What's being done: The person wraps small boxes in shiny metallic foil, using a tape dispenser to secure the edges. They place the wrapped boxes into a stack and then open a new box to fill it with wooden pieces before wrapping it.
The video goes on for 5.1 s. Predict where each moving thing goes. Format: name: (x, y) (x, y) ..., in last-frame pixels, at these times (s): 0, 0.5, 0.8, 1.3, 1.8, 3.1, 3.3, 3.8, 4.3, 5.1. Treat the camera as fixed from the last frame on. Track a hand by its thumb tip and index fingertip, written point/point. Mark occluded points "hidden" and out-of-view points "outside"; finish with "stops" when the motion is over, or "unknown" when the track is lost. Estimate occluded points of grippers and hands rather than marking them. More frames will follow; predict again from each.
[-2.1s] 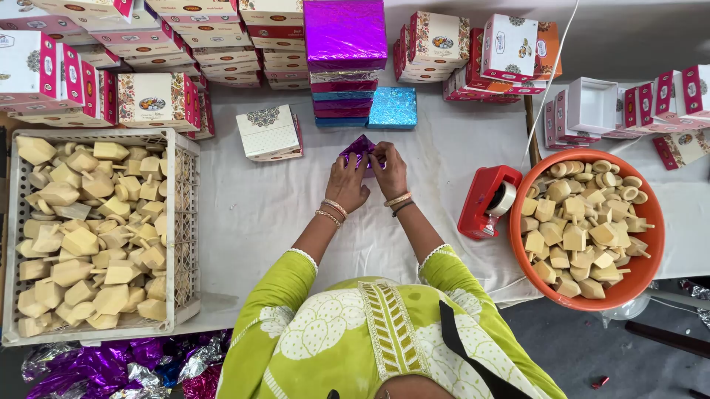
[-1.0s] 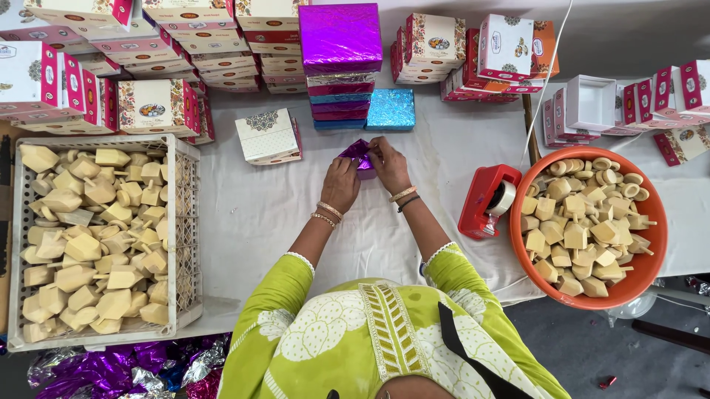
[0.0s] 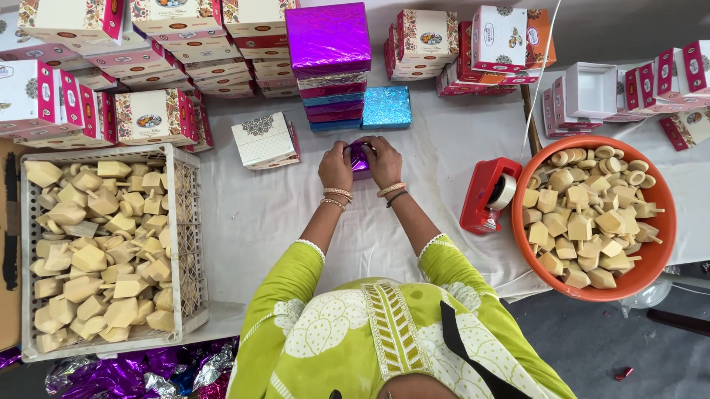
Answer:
left hand: (347, 148)/(346, 146) (345, 151)/(347, 146) (345, 152)/(349, 146) (349, 154)/(349, 150) (348, 164)/(350, 161) (348, 160)/(350, 149) (345, 161)/(349, 150) (344, 157)/(349, 152) (351, 157)/(348, 153) (346, 166)/(350, 163)
right hand: (365, 146)/(361, 140) (366, 147)/(363, 144) (363, 150)/(363, 147) (363, 153)/(362, 149) (366, 163)/(363, 159) (363, 155)/(361, 147) (366, 156)/(362, 146) (366, 153)/(365, 146) (363, 154)/(365, 149) (369, 163)/(363, 160)

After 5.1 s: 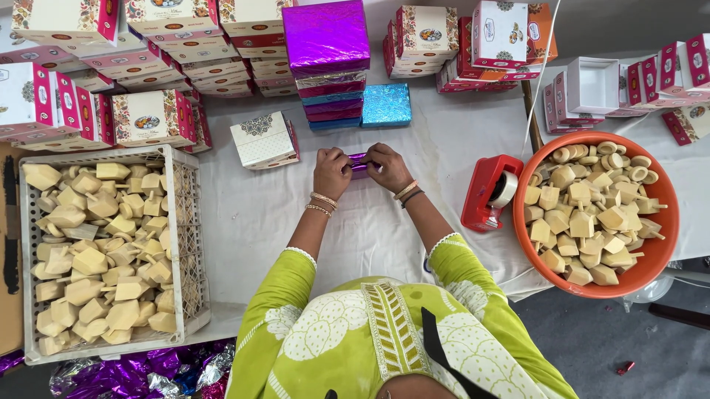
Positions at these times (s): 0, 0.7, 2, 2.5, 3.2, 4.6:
left hand: (346, 167)/(350, 163) (343, 175)/(346, 166) (351, 171)/(363, 156) stops
right hand: (369, 163)/(363, 160) (366, 171)/(362, 160) (500, 230)/(507, 226) (496, 211)/(499, 211) (495, 216)/(503, 221) (407, 209)/(411, 208)

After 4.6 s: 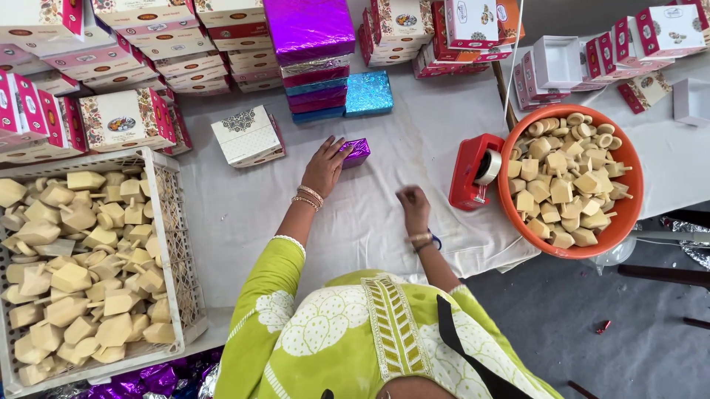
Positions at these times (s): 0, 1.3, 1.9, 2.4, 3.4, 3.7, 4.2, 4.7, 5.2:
left hand: (340, 164)/(351, 146) (335, 161)/(338, 152) (331, 160)/(334, 149) (333, 159)/(337, 149) (334, 160)/(338, 150) (332, 162)/(337, 151) stops
right hand: (399, 193)/(402, 191) (359, 145)/(368, 138) (473, 200)/(477, 199) (481, 188)/(483, 188) (482, 196)/(484, 197) (478, 199)/(482, 202) (475, 201)/(476, 201) (476, 199)/(479, 203) (404, 181)/(408, 177)

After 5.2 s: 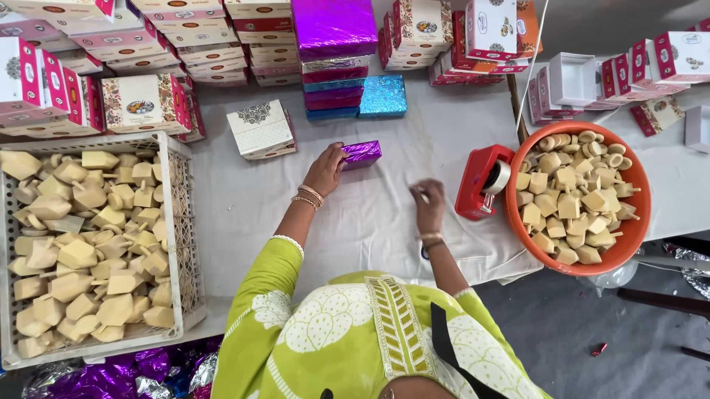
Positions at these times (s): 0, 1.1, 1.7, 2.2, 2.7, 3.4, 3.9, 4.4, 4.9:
small purple foil-wrapped box: (358, 154) (351, 154) (362, 160) (377, 189) (380, 193) (390, 152) (391, 88) (387, 93) (387, 95)
left hand: (343, 162)/(344, 154) (342, 163)/(347, 154) (350, 170)/(346, 161) (357, 199)/(345, 180) (348, 183)/(350, 175) (348, 188)/(338, 169) (344, 228)/(339, 199) stops
right hand: (413, 188)/(417, 185) (351, 150)/(358, 142) (390, 155)/(388, 153) (388, 195)/(388, 181) (406, 182)/(382, 178) (399, 166)/(399, 155) (400, 98)/(400, 94) (398, 100)/(400, 101) (401, 101)/(416, 96)

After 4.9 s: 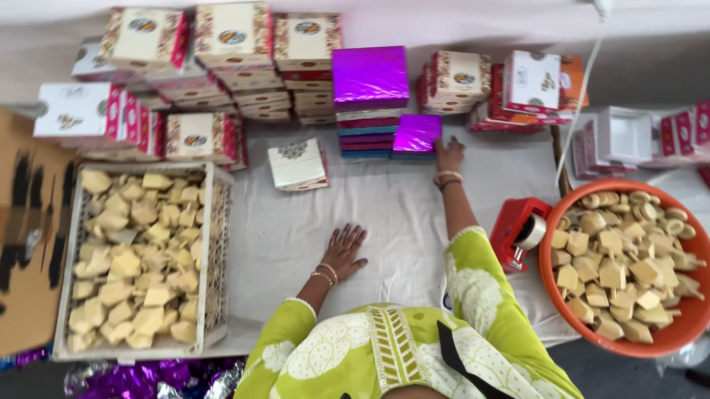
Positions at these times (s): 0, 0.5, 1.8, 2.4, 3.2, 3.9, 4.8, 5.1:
cream box lid with dark mandala pattern: (296, 163) (301, 164) (368, 216) (368, 221) (396, 214) (396, 198) (402, 208) (402, 208)
silver-lined box base: hidden hidden hidden (356, 222) (369, 222) (368, 213) stops
left hand: (366, 261)/(364, 232) (297, 176)/(276, 177) (351, 224)/(344, 219) (348, 222)/(356, 212) (361, 215)/(354, 200) (355, 220)/(349, 193) (146, 248)/(112, 244) (150, 252)/(125, 242)
right hand: (436, 139)/(452, 134) (412, 264)/(415, 251) (374, 230)/(392, 186) (362, 245)/(379, 197) (396, 214)/(400, 197) (387, 236)/(386, 214) (383, 234)/(381, 216) (390, 238)/(385, 225)

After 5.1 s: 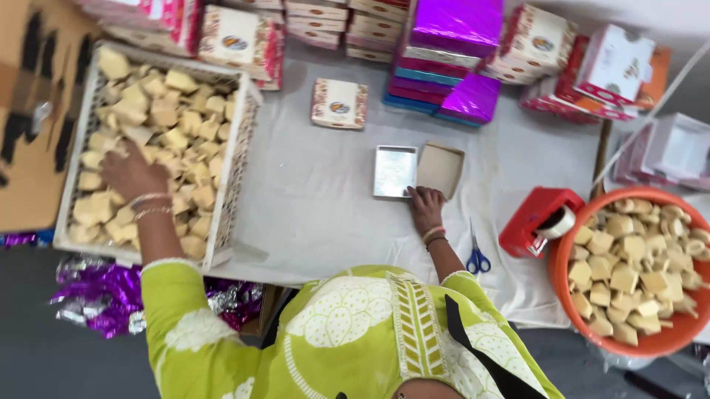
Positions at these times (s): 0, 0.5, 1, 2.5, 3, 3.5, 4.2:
wooden spinning top: hidden (358, 166) (400, 163) stops
left hand: (156, 165)/(129, 148) (352, 178)/(358, 154) (394, 173)/(403, 154) (182, 91)/(192, 103) (380, 191)/(392, 177) (391, 208)/(402, 189) (306, 139)/(310, 135)

